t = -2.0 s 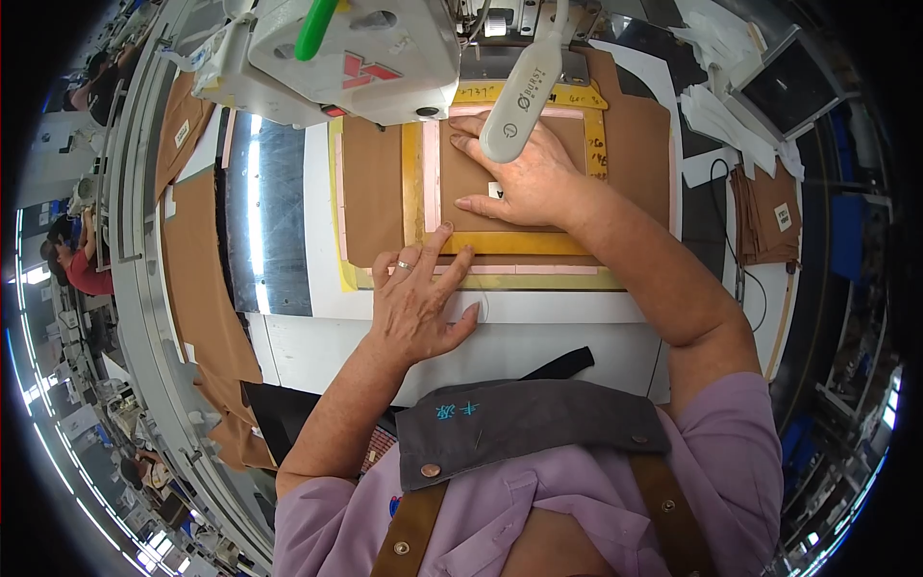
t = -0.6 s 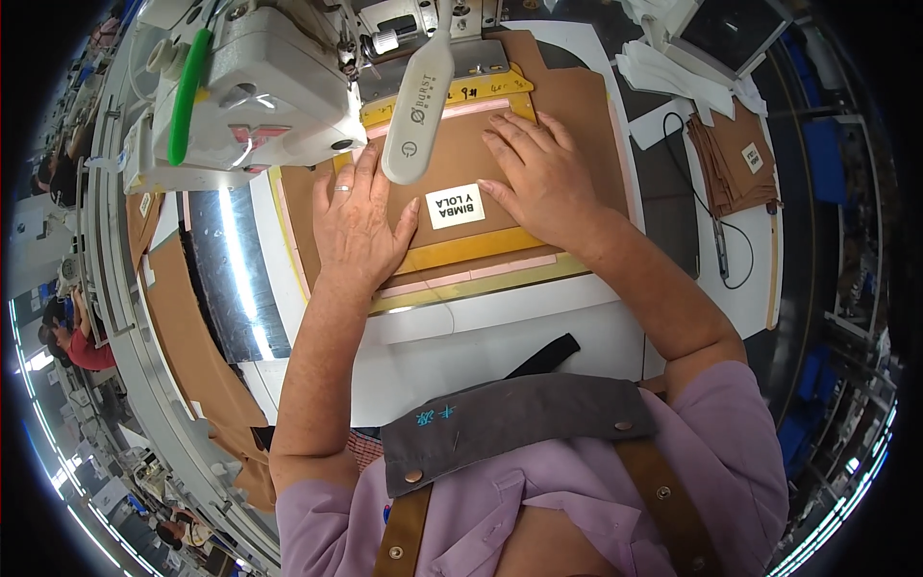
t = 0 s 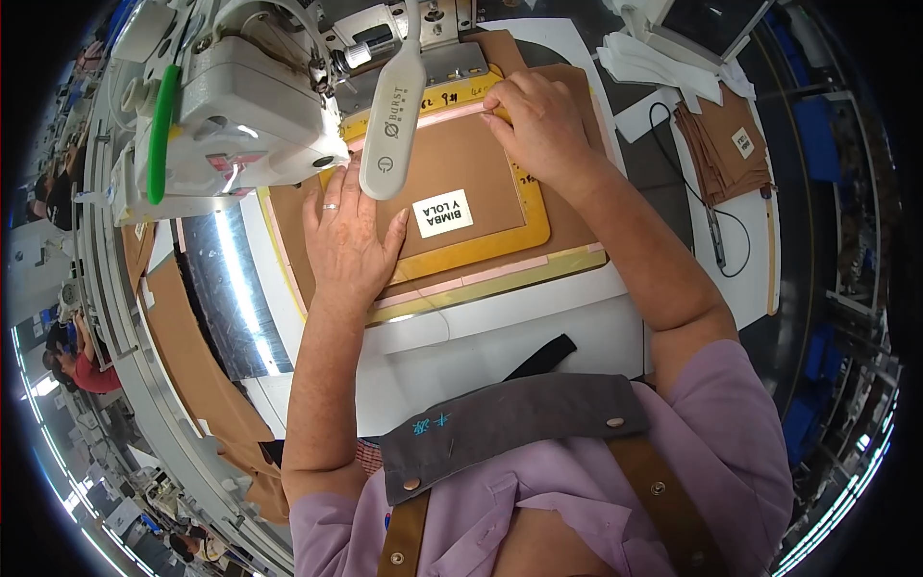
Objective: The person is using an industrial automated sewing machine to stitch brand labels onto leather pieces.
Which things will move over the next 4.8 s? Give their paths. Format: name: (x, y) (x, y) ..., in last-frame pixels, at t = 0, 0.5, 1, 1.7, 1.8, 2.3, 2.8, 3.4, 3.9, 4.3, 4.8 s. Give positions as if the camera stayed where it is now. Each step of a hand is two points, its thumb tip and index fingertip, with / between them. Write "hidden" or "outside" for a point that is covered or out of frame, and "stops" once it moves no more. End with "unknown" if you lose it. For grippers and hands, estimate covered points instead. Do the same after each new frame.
left hand: (403, 210)/(370, 165) (469, 197)/(472, 149) (489, 189)/(486, 134) (487, 198)/(476, 140) (489, 198)/(477, 142) (426, 204)/(402, 165) (420, 208)/(394, 164) (415, 211)/(392, 168) (416, 210)/(394, 165) (422, 205)/(400, 160) (425, 202)/(405, 153)
right hand: (486, 119)/(493, 107) (494, 120)/(499, 117) (503, 149)/(493, 121) (498, 152)/(491, 124) (499, 152)/(491, 125) (490, 158)/(480, 125) (439, 197)/(437, 137) (445, 202)/(449, 143) (427, 206)/(429, 147) (430, 200)/(429, 154) (429, 192)/(426, 157)

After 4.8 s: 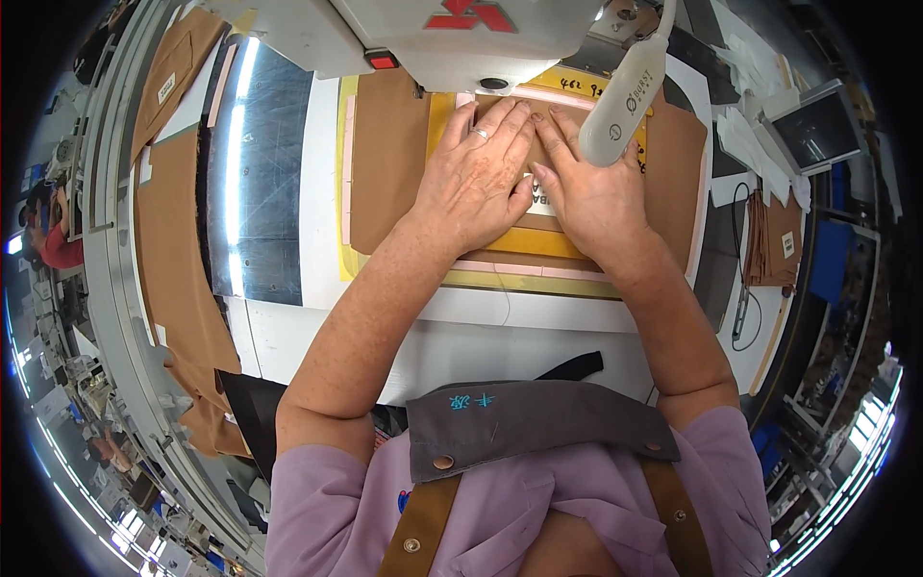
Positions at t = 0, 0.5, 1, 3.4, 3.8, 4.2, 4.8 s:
brown pocket piece with white brand label: (537, 164) (538, 164) (537, 167) (403, 155) stops
left hand: (528, 177)/(530, 121) (523, 177)/(522, 122) (514, 174)/(514, 126) (464, 154)/(478, 112) stops
right hand: (533, 169)/(542, 134) (531, 172)/(545, 134) (541, 172)/(546, 123) (484, 173)/(490, 120) (485, 175)/(490, 123) (485, 176)/(490, 124) (490, 222)/(488, 210)

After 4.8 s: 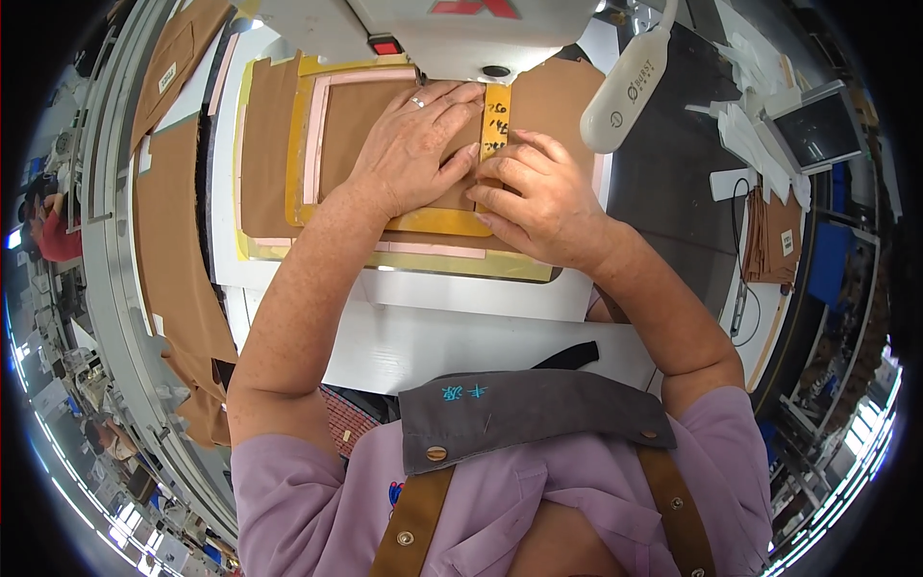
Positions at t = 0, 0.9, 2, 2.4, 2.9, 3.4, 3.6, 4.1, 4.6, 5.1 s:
brown pocket piece with white brand label: (399, 143) (403, 141) (410, 139) (412, 122) (411, 93) (411, 70) (407, 68) (405, 71) (426, 70) (426, 70)
left hand: (465, 148)/(479, 108) (461, 169)/(474, 130) (462, 160)/(479, 109) (462, 148)/(471, 112) (452, 154)/(466, 116) (442, 147)/(464, 105) (448, 131)/(460, 94) (448, 122)/(438, 92) (464, 215)/(449, 201) unknown
right hand: (489, 210)/(487, 198) (485, 224)/(480, 211) (483, 224)/(472, 209) (484, 211)/(478, 195) (489, 180)/(476, 154) (515, 142)/(503, 119) (517, 125)/(505, 103) (518, 116)/(508, 89) (521, 121)/(515, 89) (579, 143)/(594, 113)

